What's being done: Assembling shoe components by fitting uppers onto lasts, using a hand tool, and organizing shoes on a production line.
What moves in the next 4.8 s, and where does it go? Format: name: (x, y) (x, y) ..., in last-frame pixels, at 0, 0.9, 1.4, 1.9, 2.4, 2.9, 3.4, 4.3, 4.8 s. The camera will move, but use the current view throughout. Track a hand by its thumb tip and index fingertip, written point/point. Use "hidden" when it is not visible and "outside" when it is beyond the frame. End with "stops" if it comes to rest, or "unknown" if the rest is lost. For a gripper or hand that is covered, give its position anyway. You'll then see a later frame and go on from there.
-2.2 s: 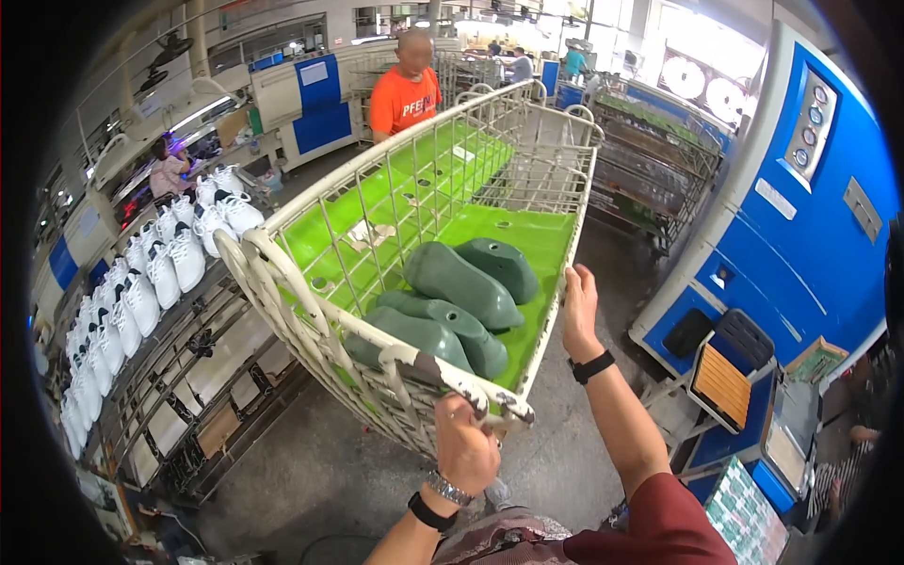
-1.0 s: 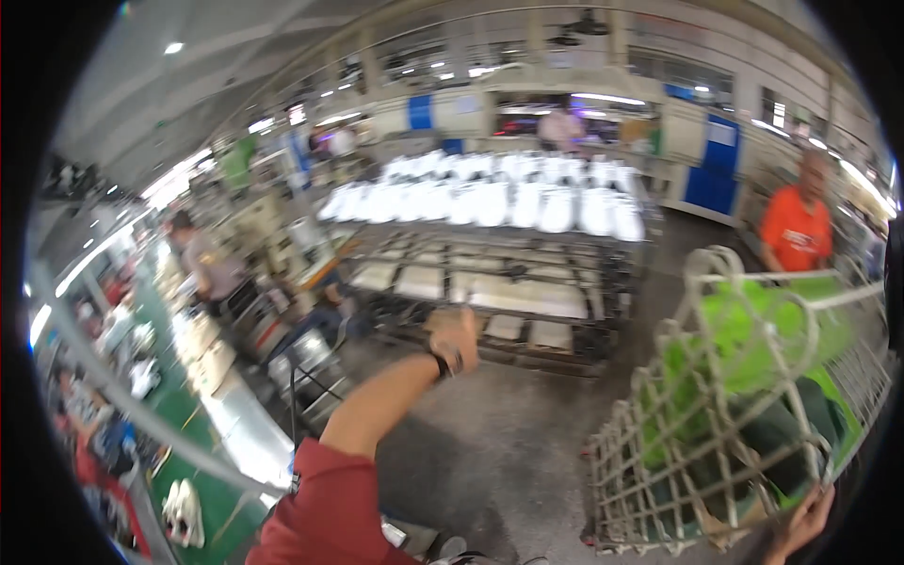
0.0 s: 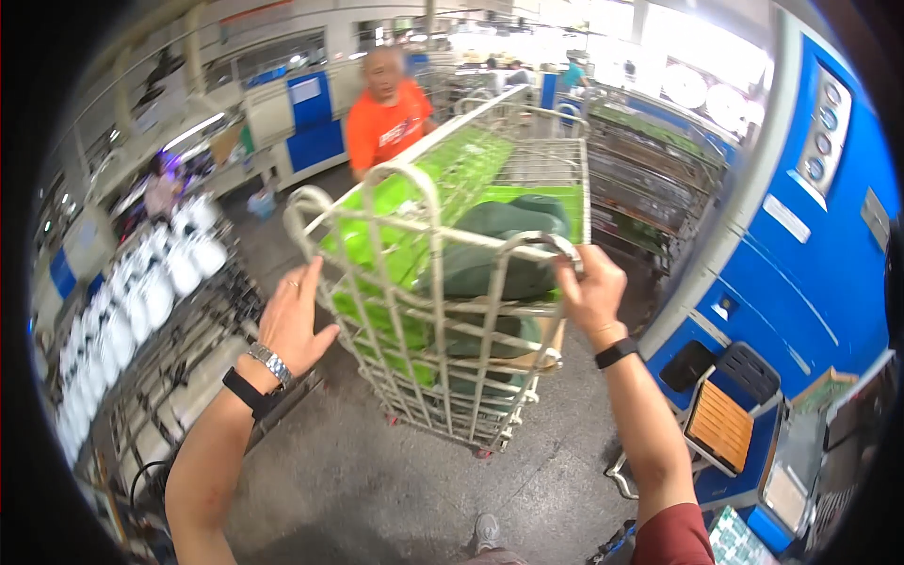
white wire cart with green shelf liners: (452, 275) (452, 228) (439, 240) (430, 230) (409, 208) (403, 188) stops
left hand: (330, 328)/(316, 256) (339, 237)/(323, 203) (351, 240)/(328, 222) (315, 200)/(306, 187) (381, 459)/(362, 433) (353, 545)/(346, 540) (375, 525)/(369, 522) (401, 445)/(395, 445) (427, 406)/(419, 413)
right hand: (561, 262)/(570, 254) (571, 266)/(580, 267) (603, 279)/(612, 285) (540, 263)/(549, 255) (350, 204)/(370, 185) (350, 304)/(365, 286) (352, 308)/(350, 299) (473, 328)/(477, 313) (514, 199)/(512, 196)

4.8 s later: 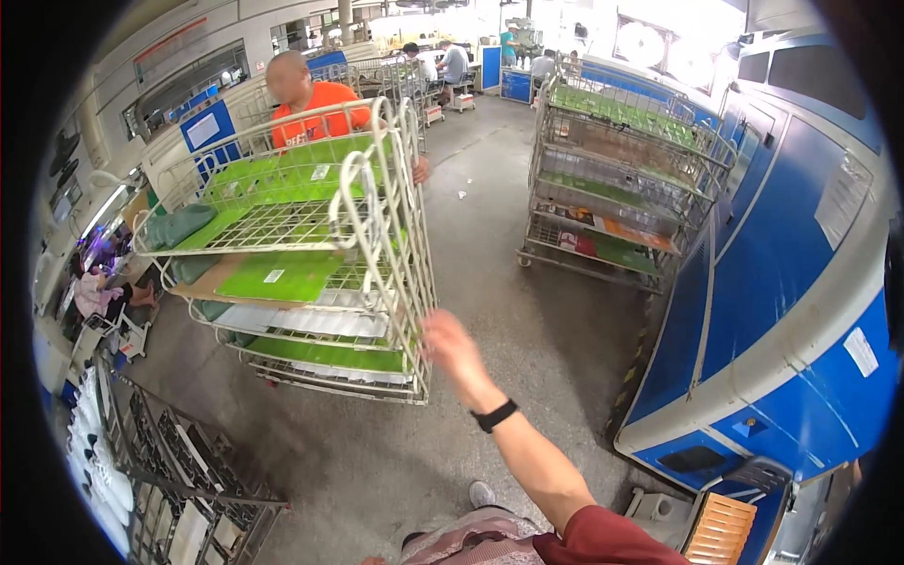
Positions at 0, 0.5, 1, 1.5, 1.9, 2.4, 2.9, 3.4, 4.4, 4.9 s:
left hand: (388, 562)/(383, 563) (386, 503)/(381, 500) (433, 418)/(433, 413) (538, 501)/(533, 503) (599, 495)/(594, 486) (660, 559)/(665, 556) outside outside outside outside
right hand: (445, 356)/(445, 337) (537, 486)/(538, 486) outside outside outside outside outside (576, 559)/(573, 551) (578, 441)/(577, 445) (568, 448)/(566, 451)

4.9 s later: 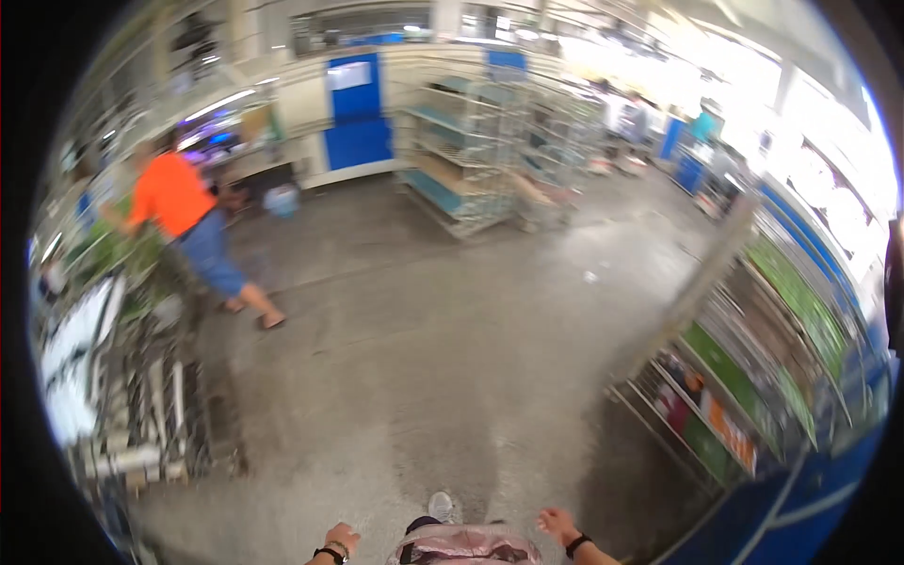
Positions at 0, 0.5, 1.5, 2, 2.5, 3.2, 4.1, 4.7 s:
green plastic shoe last: hidden hidden (546, 100) (546, 100) (546, 100) (546, 100) (541, 109) (554, 78)
left hand: (362, 533)/(349, 527) (403, 483)/(398, 480) (473, 351)/(465, 353) (491, 259)/(485, 261) (482, 148)/(478, 144) (562, 97)/(556, 94) (546, 113)/(537, 114) (557, 87)/(547, 77)
right hand: (542, 515)/(539, 516) (539, 542)/(540, 545) (598, 429)/(593, 433) (593, 357)/(592, 360) (594, 202)/(593, 203) (612, 109)/(615, 102) (601, 106)/(597, 112) (601, 108)/(599, 111)

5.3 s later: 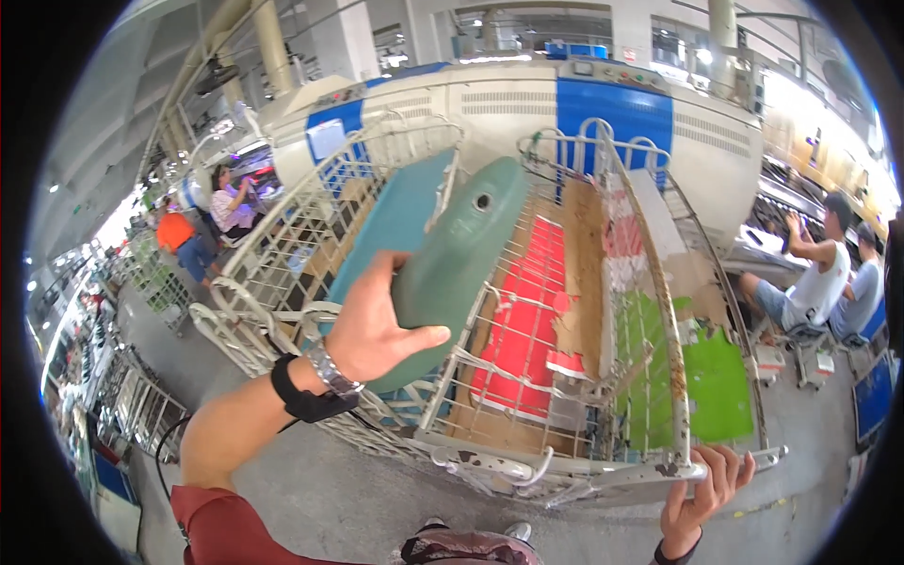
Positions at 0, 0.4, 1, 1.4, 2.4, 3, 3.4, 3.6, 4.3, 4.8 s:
green plastic shoe last: (449, 268) (495, 368) (431, 377) (161, 306) (186, 325) (168, 359) (129, 381) (109, 422) (125, 457) (145, 468)
white wire cart with teal shelf liners: (346, 268) (346, 268) (346, 268) (346, 268) (346, 268) (346, 268) (346, 268) (346, 268) (346, 268) (322, 384)
left hand: (445, 333)/(419, 266) (464, 405)/(470, 350) (376, 411)/(391, 351) (175, 332)/(168, 301) (189, 331)/(195, 306) (168, 369)/(170, 350) (123, 385)/(130, 370) (96, 404)/(111, 388) (140, 392)/(149, 395) (150, 398)/(147, 394)
right hand: (682, 472)/(692, 458) (673, 471)/(682, 462) (652, 494)/(667, 482) outside/(576, 551) (279, 317)/(301, 310) (248, 393)/(251, 388) (239, 448)/(235, 441) (210, 480)/(205, 451) (171, 486)/(167, 426) (246, 421)/(276, 434)

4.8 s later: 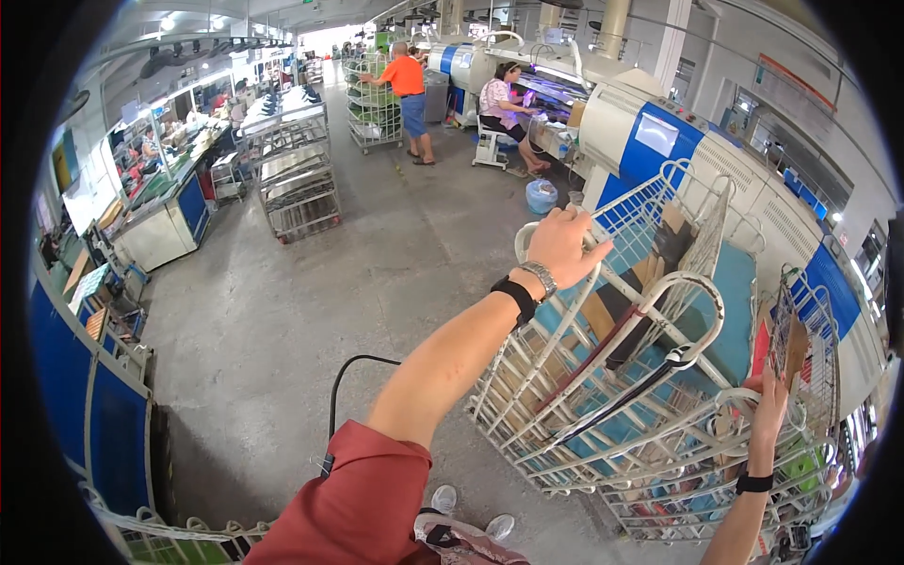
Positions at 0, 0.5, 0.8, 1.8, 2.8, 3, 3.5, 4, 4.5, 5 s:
green plastic shoe last: (437, 412) (186, 387) stops
white wire cart with teal shelf liners: (629, 339) (633, 339) (621, 344) (568, 410) (443, 364) (416, 348) (368, 354) (372, 369) (371, 321) (361, 303)
left hand: (606, 247)/(584, 233) (594, 250)/(578, 240) (557, 244)/(537, 240) (378, 422)/(363, 423) (281, 502)/(282, 498) (291, 537)/(291, 532) (432, 516)/(432, 506) (449, 479)/(448, 473) (434, 443)/(436, 440) (429, 397)/(419, 403)
right hand: (770, 366)/(751, 380) (757, 405)/(753, 400) (741, 439)/(742, 432) outside outside outside (706, 336)/(732, 311) (690, 327)/(695, 302) (627, 269)/(634, 240) (545, 215)/(547, 193)

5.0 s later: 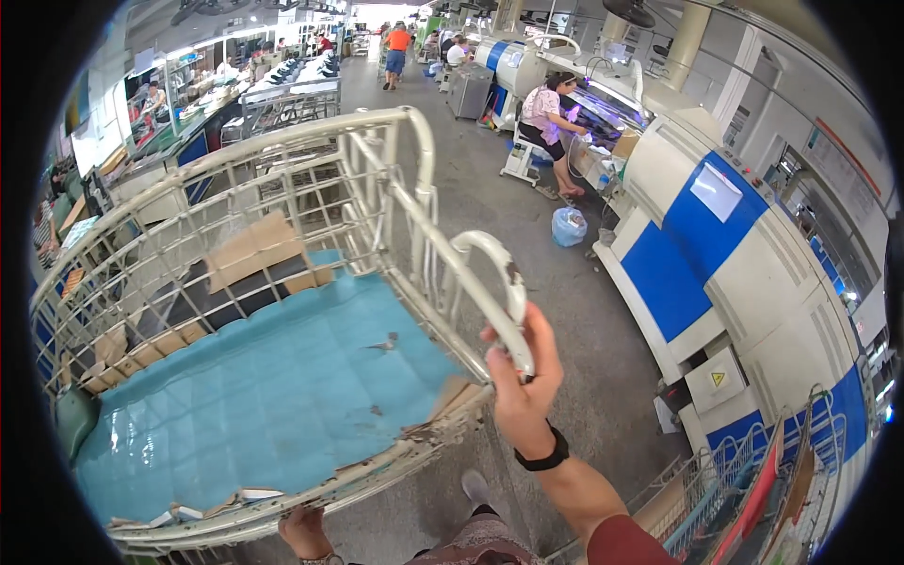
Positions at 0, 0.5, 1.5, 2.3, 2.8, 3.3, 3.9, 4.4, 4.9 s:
white wire cart with teal shelf liners: (275, 346) (218, 301) (180, 377) (127, 385) (123, 338) (107, 287) (131, 251) (171, 213) (179, 185)
left hand: (298, 503)/(289, 501) (299, 430)/(291, 437) (324, 398)/(316, 400) unknown
right hand: (498, 352)/(521, 301) (391, 205)/(395, 176) (333, 138)/(336, 133) (185, 390)/(185, 345) (240, 300)/(254, 300) (229, 289)/(261, 278) (248, 236)/(275, 224) (324, 183)/(346, 182) (254, 186)/(273, 178)

